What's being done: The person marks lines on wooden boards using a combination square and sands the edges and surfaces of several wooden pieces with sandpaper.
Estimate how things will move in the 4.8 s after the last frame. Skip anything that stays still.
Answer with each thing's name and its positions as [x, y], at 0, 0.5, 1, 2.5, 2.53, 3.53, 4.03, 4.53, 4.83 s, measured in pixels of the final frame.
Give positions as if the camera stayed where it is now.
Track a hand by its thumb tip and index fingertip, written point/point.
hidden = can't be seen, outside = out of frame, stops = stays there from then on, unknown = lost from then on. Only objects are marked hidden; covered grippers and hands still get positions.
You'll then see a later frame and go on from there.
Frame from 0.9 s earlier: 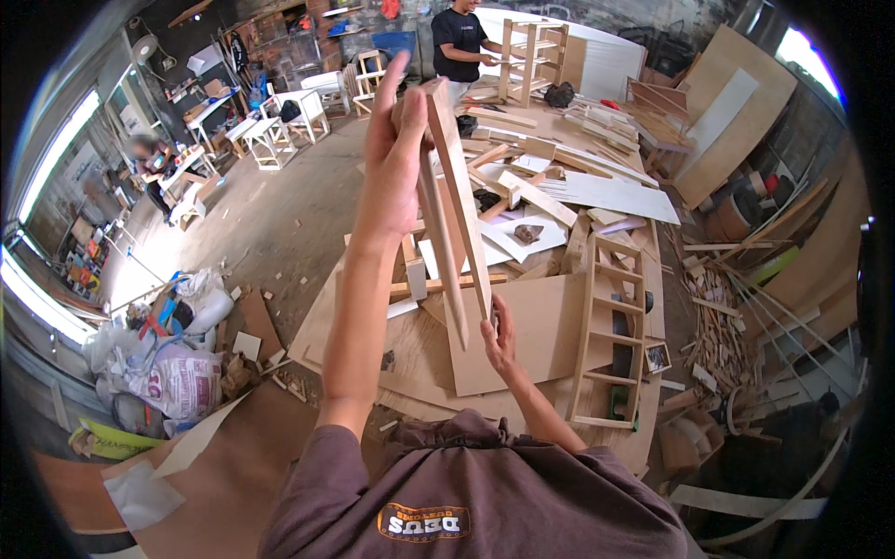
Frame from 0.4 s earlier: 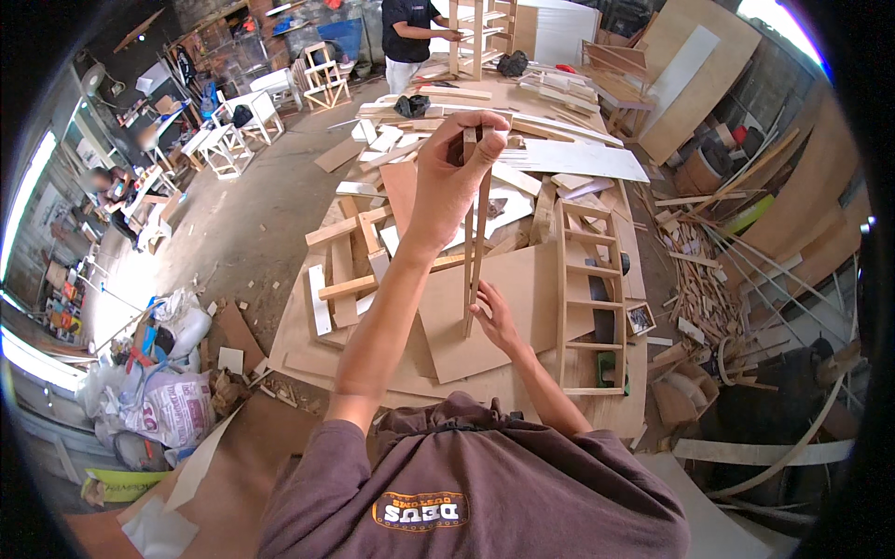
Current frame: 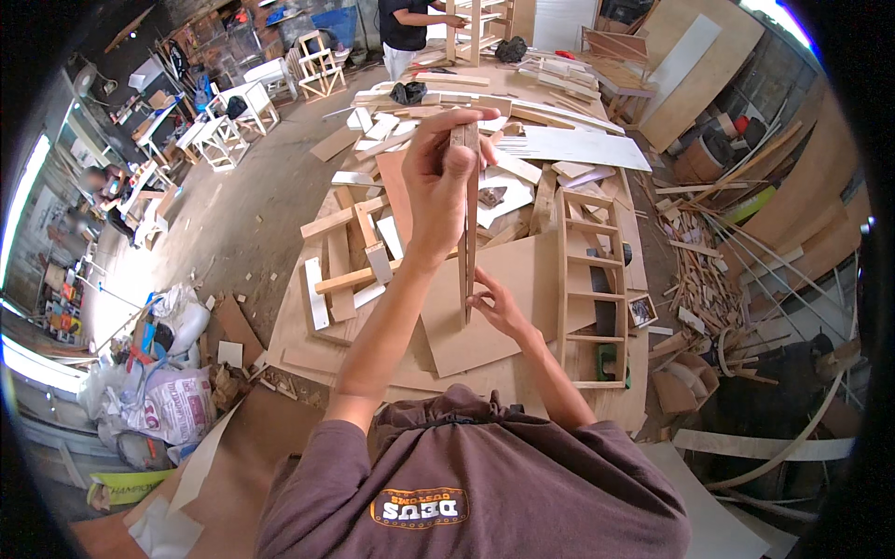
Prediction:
long wooden strip: [463, 238] [475, 260] [471, 256] [448, 252] [445, 253] [549, 279] [613, 284] [543, 309] [501, 337]
long wooden strip: [473, 238] [482, 262] [479, 258] [460, 250] [457, 251] [554, 280] [614, 287] [622, 321] [587, 307]
left hand: [470, 144]/[474, 115] [514, 209]/[489, 153] [492, 232]/[464, 145] [437, 255]/[445, 181] [433, 254]/[442, 180] [536, 378]/[533, 344] [599, 378]/[595, 359] [565, 357]/[549, 355] [531, 379]/[507, 380]
right hand: [467, 299]/[471, 264] [466, 314]/[473, 278] [461, 319]/[469, 281] [445, 306]/[462, 254] [444, 306]/[462, 254] [533, 325]/[540, 307] [612, 323]/[614, 305] [616, 347]/[616, 340] [593, 337]/[593, 315]

